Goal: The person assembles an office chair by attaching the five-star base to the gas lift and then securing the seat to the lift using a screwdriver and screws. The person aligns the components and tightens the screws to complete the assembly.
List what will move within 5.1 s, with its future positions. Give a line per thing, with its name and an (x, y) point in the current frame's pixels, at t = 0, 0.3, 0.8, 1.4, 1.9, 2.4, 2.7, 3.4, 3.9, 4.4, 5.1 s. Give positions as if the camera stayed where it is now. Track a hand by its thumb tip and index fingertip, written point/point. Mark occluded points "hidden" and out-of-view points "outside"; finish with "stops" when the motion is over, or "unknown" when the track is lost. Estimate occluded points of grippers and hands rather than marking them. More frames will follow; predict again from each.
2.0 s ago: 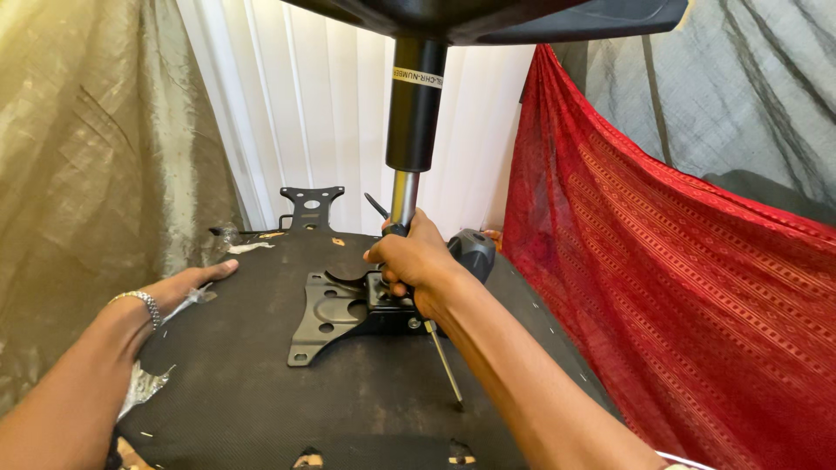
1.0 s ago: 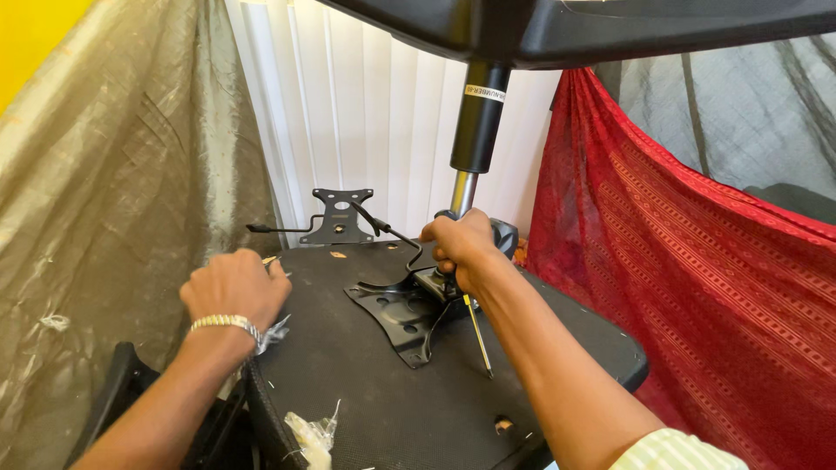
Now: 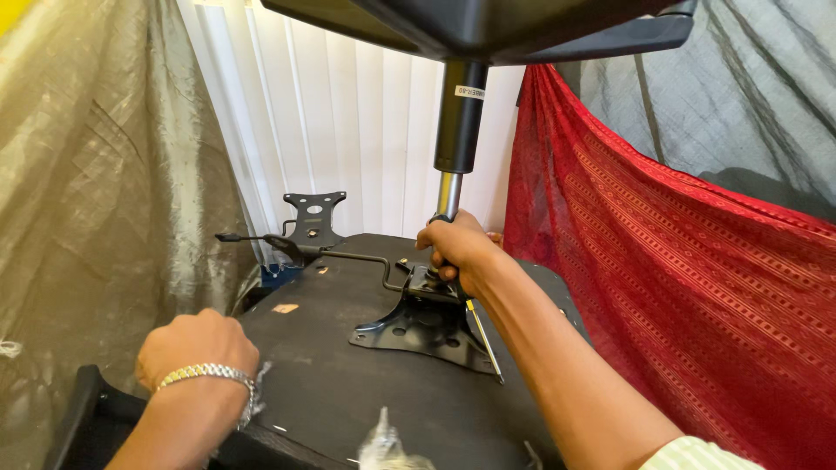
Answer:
black-handled screwdriver: (469, 303) (478, 304) (488, 317) (477, 332) (496, 287) (524, 271) (515, 307) (475, 269) (488, 268) (491, 300) (491, 298)
black chair seat: (398, 359) (397, 359) (424, 390) stops
gas lift with mounting plate: (448, 198) (460, 201) (472, 209) (438, 213) (434, 227) (451, 225) (449, 220) (454, 224) (454, 222) (446, 227) (447, 227)
black five-star chair base: (473, 26) (494, 25) (512, 29) (450, 24) (430, 37) hidden hidden hidden hidden hidden hidden
handful of silver screws: hidden hidden hidden hidden hidden hidden (355, 332) (338, 338) (338, 338) (332, 337) (334, 345)
left hand: (232, 345)/(219, 356) (277, 325)/(257, 325) (413, 331)/(385, 341) (390, 354)/(375, 361) (393, 348)/(372, 357) (402, 346)/(382, 354) (383, 335)/(370, 340) (378, 358)/(380, 357) (381, 355)/(379, 357) (366, 355)/(366, 357) (373, 359)/(375, 360)
right hand: (420, 242)/(434, 232) (431, 245)/(444, 232) (440, 257)/(454, 233) (411, 265)/(424, 241) (461, 241)/(459, 249) (494, 198)/(487, 222) (449, 291)/(464, 289) (437, 294)/(464, 256) (457, 282)/(467, 273) (473, 339)/(486, 329) (475, 337)/(489, 330)

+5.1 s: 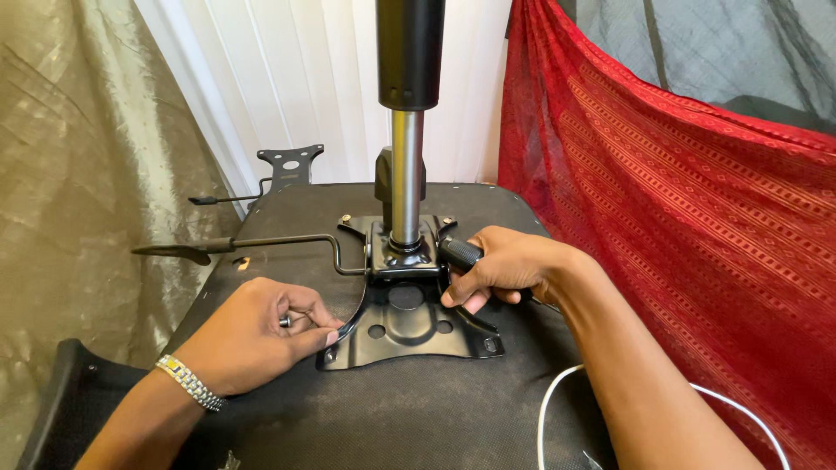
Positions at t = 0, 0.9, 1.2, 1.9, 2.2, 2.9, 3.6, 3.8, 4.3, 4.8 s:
black-handled screwdriver: (465, 257) (402, 295) (355, 242) (293, 310) (308, 289) (290, 302) (288, 305) (303, 278) (325, 269) (326, 289)
gas lift with mounting plate: (406, 176) (349, 176) stops
handful of silver screws: (285, 321) (246, 294) (275, 311) (254, 324) (256, 321) (260, 325) (254, 320) (267, 321) (257, 327) (247, 333)
single silver screw: hidden hidden hidden hidden hidden hidden hidden (257, 286) (288, 281) (294, 319)
left hand: (332, 334)/(335, 334) (242, 249)/(299, 252) (243, 268)/(307, 267) (212, 270)/(292, 278) (219, 274)/(287, 277) (234, 269)/(304, 280) (243, 270)/(291, 279) (251, 289)/(276, 286) (271, 283)/(279, 291) (280, 310)/(278, 323)
right hand: (449, 302)/(465, 294) (326, 269)/(329, 263) (327, 258)/(344, 250) (270, 342)/(270, 307) (283, 321)/(286, 294) (269, 327)/(269, 312) (260, 331)/(259, 302) (271, 297)/(278, 273) (291, 295)/(284, 274) (299, 332)/(301, 306)

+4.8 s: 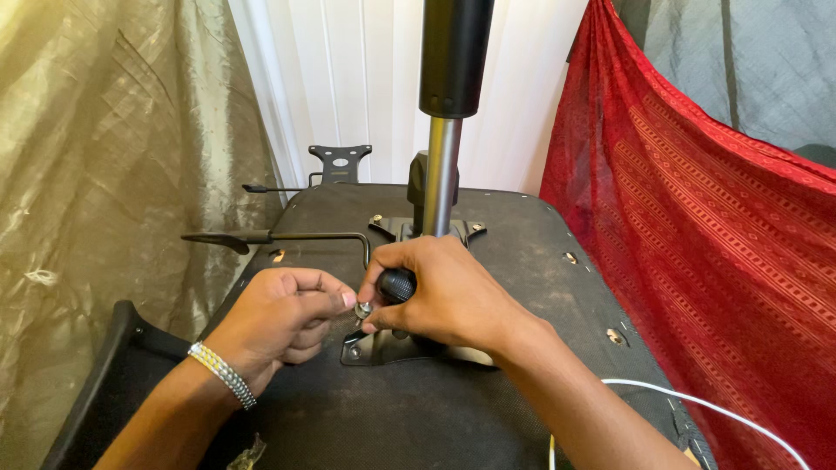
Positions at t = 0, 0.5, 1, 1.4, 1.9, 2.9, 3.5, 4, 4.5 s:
black-handled screwdriver: (396, 285) (390, 307) (391, 302) (435, 244) (408, 221) (421, 234) (477, 282) (406, 254) (372, 287)
handful of silver screws: (310, 316) (300, 321) (289, 319) (288, 323) (262, 315) hidden (346, 266) (345, 277) hidden
single silver screw: (363, 309) (356, 338) (353, 339) (355, 344) hidden hidden hidden (363, 269) (347, 340)
left hand: (343, 299)/(340, 310) (342, 339)/(348, 334) (342, 335)/(344, 319) (351, 338)/(355, 334) (318, 318)/(325, 308) (351, 254)/(367, 262) (302, 224)/(383, 211) (312, 237)/(372, 228) (323, 305)/(329, 307)
right hand: (367, 323)/(370, 298) (366, 347)/(365, 329) (363, 352)/(357, 318) (411, 207)/(384, 153) (417, 177)/(424, 118) (437, 179)/(439, 132) (400, 199)/(395, 201) (360, 278)/(372, 268) (345, 324)/(357, 306)

